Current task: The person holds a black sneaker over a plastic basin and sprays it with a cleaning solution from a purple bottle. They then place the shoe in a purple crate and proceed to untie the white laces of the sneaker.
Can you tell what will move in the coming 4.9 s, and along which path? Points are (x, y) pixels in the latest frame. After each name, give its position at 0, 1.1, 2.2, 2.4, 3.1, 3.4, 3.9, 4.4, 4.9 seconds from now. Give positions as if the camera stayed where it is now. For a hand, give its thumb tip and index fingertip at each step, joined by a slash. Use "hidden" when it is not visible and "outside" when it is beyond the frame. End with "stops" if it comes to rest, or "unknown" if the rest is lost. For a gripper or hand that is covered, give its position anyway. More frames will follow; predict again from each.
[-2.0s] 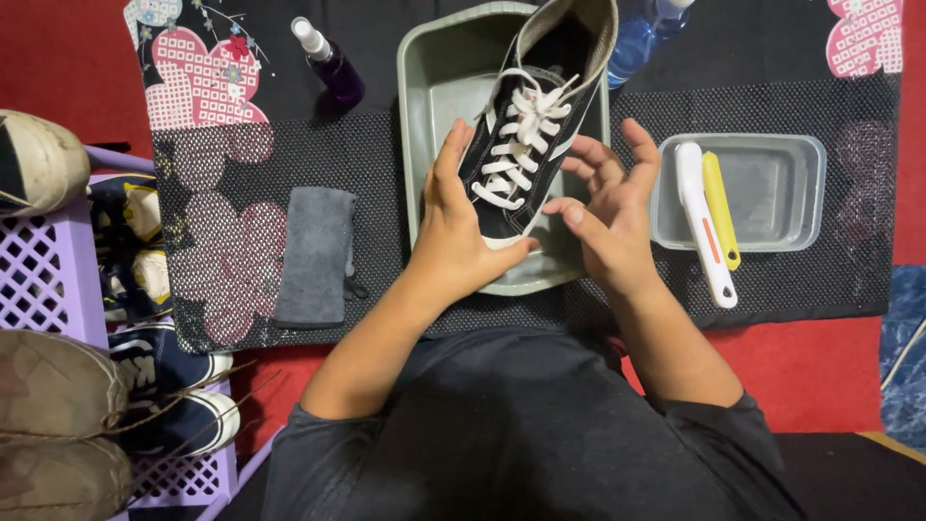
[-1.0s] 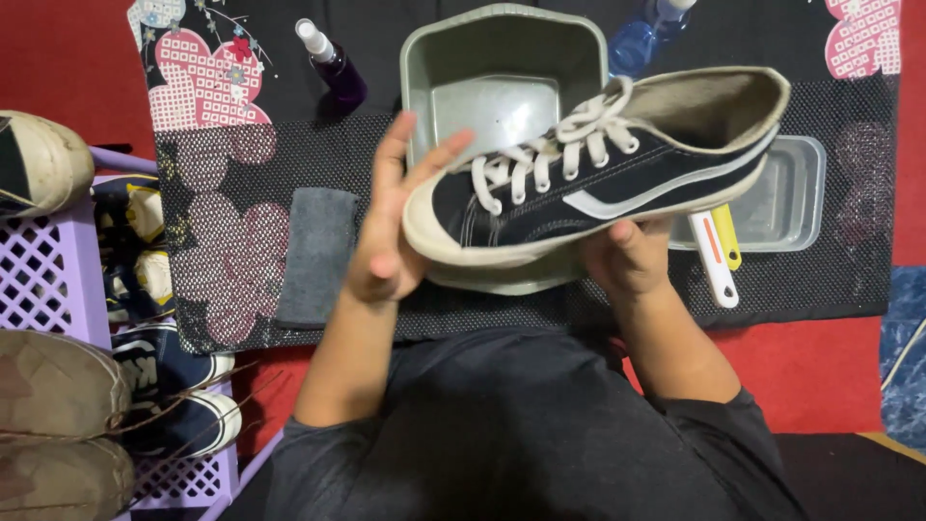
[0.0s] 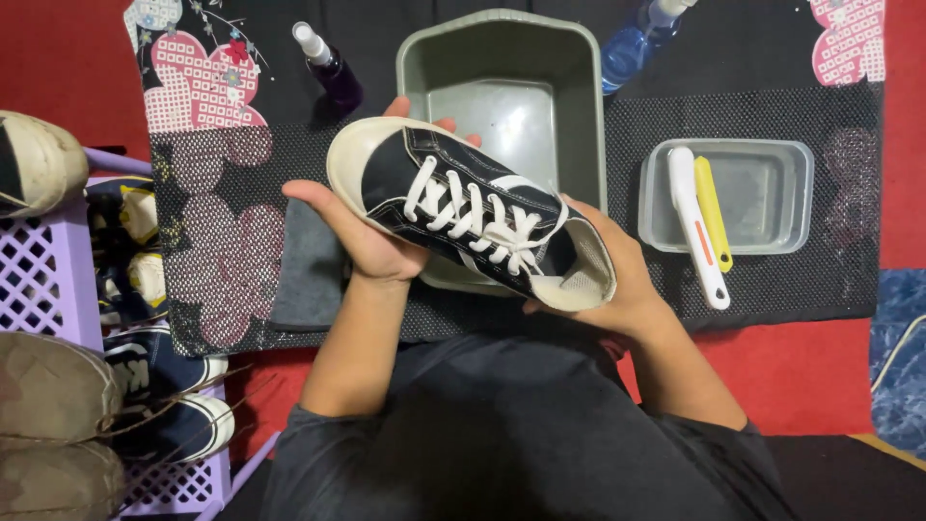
black sneaker with white laces: (472, 214) (485, 195) (525, 200) (506, 152) (473, 178) (451, 191) (451, 217) (523, 221) (520, 185)
left hand: (285, 197)/(406, 103) (362, 153)/(408, 123) (331, 117)/(416, 35) (372, 94)/(444, 40) (382, 196)/(365, 144) (360, 219)/(336, 173) (325, 263)/(323, 194) (423, 259)/(468, 216) (445, 267)/(441, 193)
right hand: (532, 310)/(560, 201) (515, 303)/(600, 216) (544, 299)/(618, 201) (517, 295)/(622, 207) (524, 272)/(611, 187) (504, 290)/(588, 192) (616, 181)/(553, 190) (619, 183)/(614, 117) (616, 305)/(577, 169)

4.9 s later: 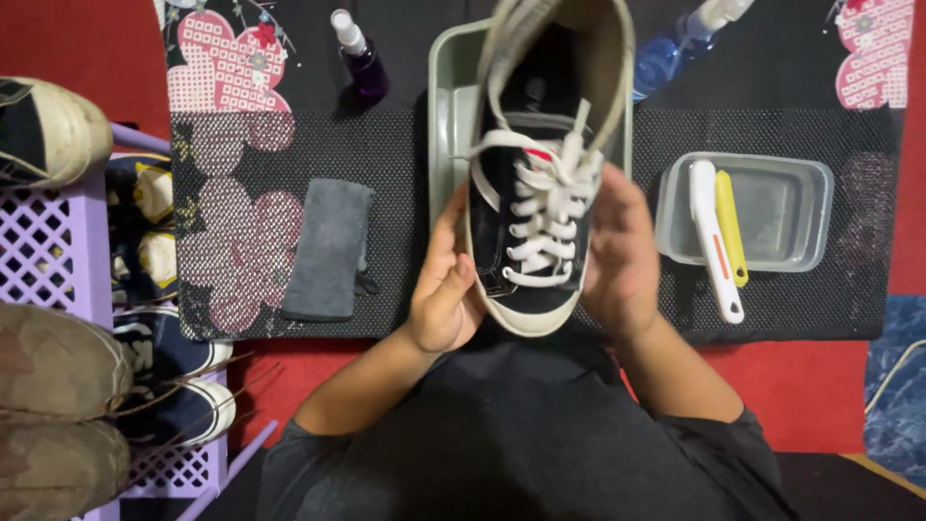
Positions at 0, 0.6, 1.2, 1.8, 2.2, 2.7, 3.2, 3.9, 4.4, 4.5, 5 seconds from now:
black sneaker with white laces: (547, 177) (552, 144) (517, 136) (481, 158) (421, 200) (250, 269) (35, 325) outside outside outside outside
left hand: (466, 254)/(466, 182) (480, 256)/(471, 187) (466, 199)/(449, 151) (408, 212)/(398, 154) (351, 233)/(361, 193) (235, 313)/(229, 265) (117, 342)/(76, 309) outside outside outside outside
right hand: (639, 298)/(603, 166) (532, 312)/(662, 184) (518, 296)/(634, 164) (584, 292)/(608, 162) (493, 325)/(562, 173) (353, 330)/(313, 215) (189, 354)/(91, 250) (76, 350)/outside (76, 336)/outside (75, 331)/outside (66, 321)/outside

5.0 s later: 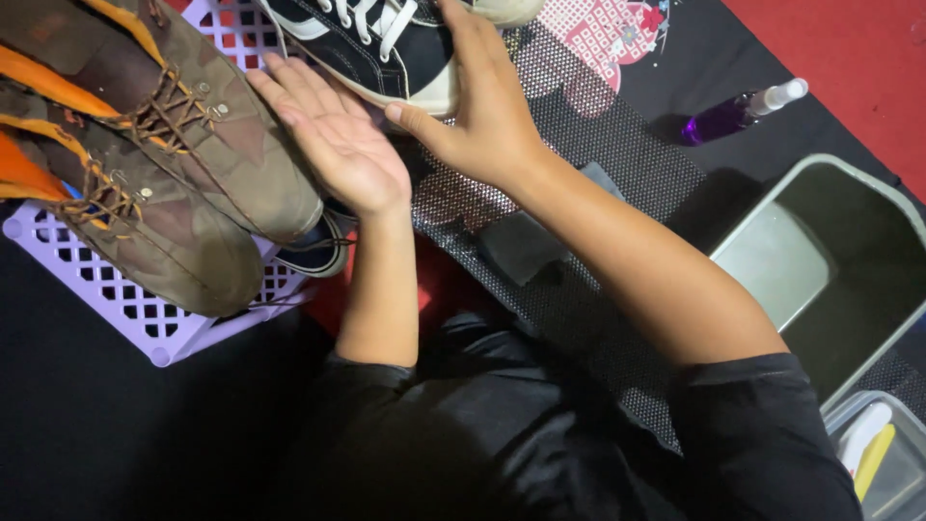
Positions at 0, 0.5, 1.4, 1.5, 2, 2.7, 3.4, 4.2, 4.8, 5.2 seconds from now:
black sneaker with white laces: (485, 9) (485, 9) (485, 9) (485, 9) outside (783, 63) outside outside outside outside
left hand: (285, 120)/(259, 68) (319, 120)/(265, 68) (491, 128)/(491, 99) (494, 102)/(505, 73) (475, 40)/(511, 15) (547, 65)/(580, 57) (742, 278)/(783, 173) (742, 278)/(767, 172) (812, 330)/(747, 310) (922, 319)/(906, 318)
right hand: (397, 112)/outside (380, 101)/outside (516, 55)/(537, 15) (517, 36)/outside (460, 27)/outside (669, 150)/(827, 36) (799, 353)/outside (795, 364)/(906, 295) (814, 352)/(843, 345) (827, 357)/(847, 344)

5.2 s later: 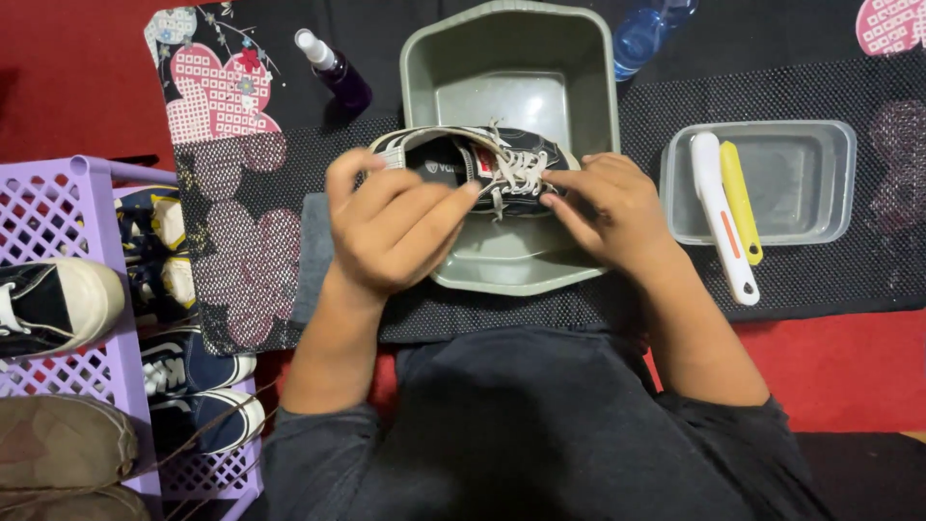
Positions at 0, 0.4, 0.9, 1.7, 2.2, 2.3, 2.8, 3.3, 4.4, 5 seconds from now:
black sneaker with white laces: (475, 169) (489, 174) (494, 174) (491, 171) (517, 176) (515, 163) (502, 86) (499, 98) stops
left hand: (468, 195)/(473, 192) (486, 177)/(471, 158) (482, 189)/(473, 148) (464, 131)/(476, 94) (459, 163)/(448, 155) (442, 170)/(434, 165) (488, 151)/(478, 154) (496, 166)/(477, 147) (492, 161)/(480, 158) (492, 159)/(480, 156)
right hand: (550, 192)/(547, 173) (552, 196)/(552, 178) (548, 194)/(535, 180) (547, 213)/(556, 178) (617, 161)/(622, 149) (641, 162)/(641, 149) (517, 211)/(583, 84) (518, 188)/(573, 79) (547, 132)/(548, 123) (533, 144)/(521, 146)

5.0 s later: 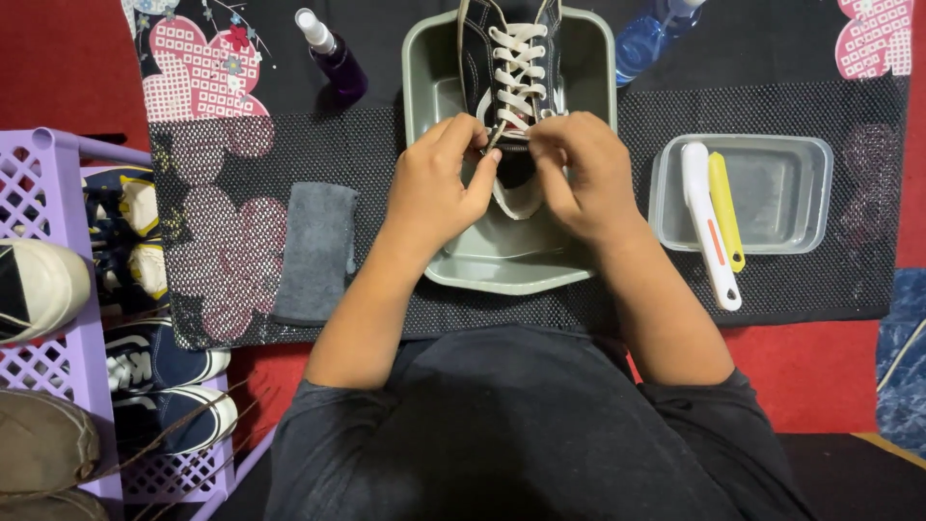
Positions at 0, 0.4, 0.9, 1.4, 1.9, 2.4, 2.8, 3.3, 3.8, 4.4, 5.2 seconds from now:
left hand: (494, 152)/(482, 148) (497, 154)/(484, 147) (489, 164)/(485, 142) (483, 158)/(480, 133) (483, 159)/(480, 136) (486, 160)/(482, 136) (485, 161)/(482, 137) (495, 159)/(488, 108) (518, 139)/(529, 108) (506, 135)/(507, 128) (523, 146)/(522, 143)
right hand: (536, 140)/(524, 141) (563, 134)/(551, 125) (517, 153)/(509, 133) (560, 138)/(557, 127) (626, 94)/(631, 81) (600, 107)/(653, 38) (593, 97)/(606, 20) (583, 121)/(602, 58) (547, 163)/(557, 154) (542, 157)/(560, 157) (543, 165)/(555, 158)

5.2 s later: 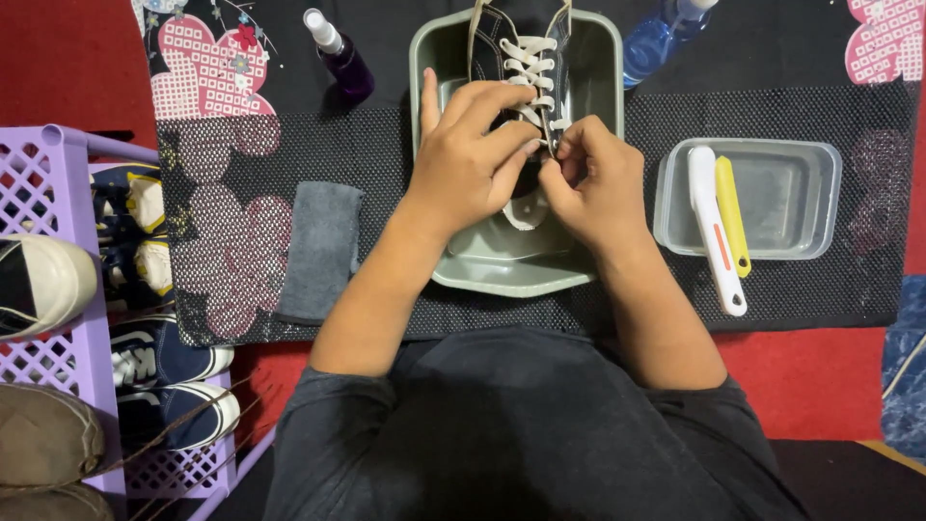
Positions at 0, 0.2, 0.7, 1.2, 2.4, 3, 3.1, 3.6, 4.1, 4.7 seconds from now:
black sneaker with white laces: (524, 90) (525, 96) (528, 93) (528, 93) (524, 96) (523, 97) (521, 99) (529, 112) (528, 141) (525, 145)
gray-green plastic basin: (517, 149) (517, 149) (517, 149) (517, 149) (517, 149) (517, 149) (517, 149) (521, 163) (523, 194) (519, 201)
left hand: (532, 145)/(531, 142) (501, 115)/(505, 117) (534, 156)/(550, 128) (538, 150)/(533, 140) (461, 93)/(435, 45) (505, 126)/(488, 126) (481, 144)/(462, 122) (469, 196)/(460, 148) (471, 233)/(466, 196) (533, 199)/(514, 183)
right hand: (551, 165)/(564, 158) (553, 162)/(568, 158) (553, 165)/(568, 158) (553, 166)/(567, 161) (556, 167)/(568, 167) (551, 167)/(568, 165) (555, 168)/(577, 163) (552, 185)/(570, 171) (553, 218)/(574, 188) (541, 204)/(560, 184)

